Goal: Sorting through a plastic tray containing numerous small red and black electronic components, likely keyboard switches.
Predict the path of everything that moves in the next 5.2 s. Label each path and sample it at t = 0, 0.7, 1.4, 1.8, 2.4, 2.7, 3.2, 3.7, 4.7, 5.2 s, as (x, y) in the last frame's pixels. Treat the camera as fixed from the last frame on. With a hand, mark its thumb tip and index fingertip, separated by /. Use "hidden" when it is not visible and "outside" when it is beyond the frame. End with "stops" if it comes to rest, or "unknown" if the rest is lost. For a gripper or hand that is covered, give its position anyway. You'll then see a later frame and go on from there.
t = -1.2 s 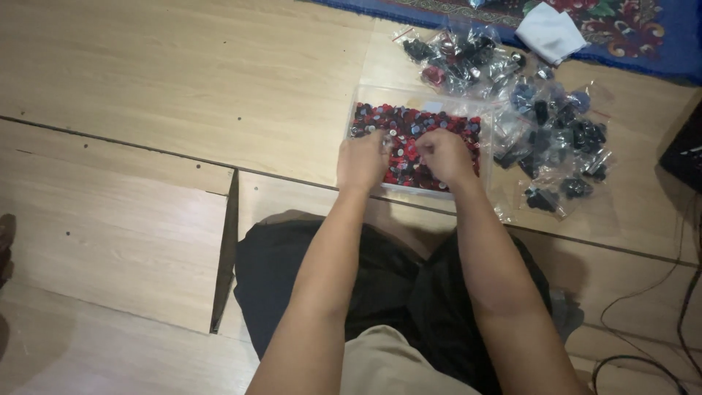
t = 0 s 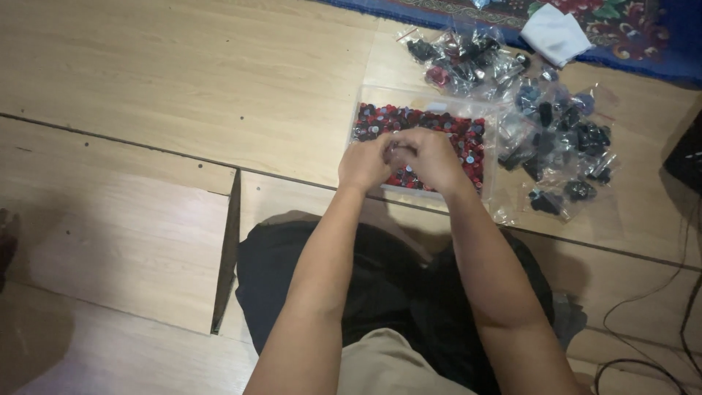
left hand: (391, 162)/(395, 143) (392, 148)/(384, 142) (392, 158)/(389, 150) (392, 165)/(389, 148) (388, 149)/(383, 146) (390, 152)/(382, 149) (391, 152)/(384, 149) (389, 154)/(386, 149) (389, 146)/(386, 144) (389, 147)/(385, 145)
right hand: (395, 151)/(384, 139) (405, 155)/(399, 154) (423, 138)/(424, 136) (393, 148)/(389, 141) (395, 148)/(388, 146) (418, 151)/(412, 146) (431, 148)/(427, 136) (422, 149)/(421, 141) (421, 138)/(413, 130) (409, 155)/(404, 153)

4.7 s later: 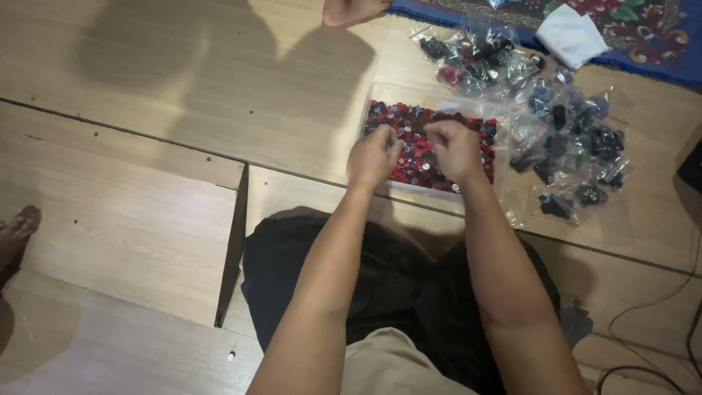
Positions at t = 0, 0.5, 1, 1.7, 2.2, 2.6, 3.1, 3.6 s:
right hand: (432, 138)/(425, 130) (419, 155)/(414, 153) (420, 163)/(414, 157) (435, 150)/(430, 143) (400, 146)/(389, 141) (421, 152)/(416, 148) (422, 141)/(418, 135) (415, 135)/(402, 134)

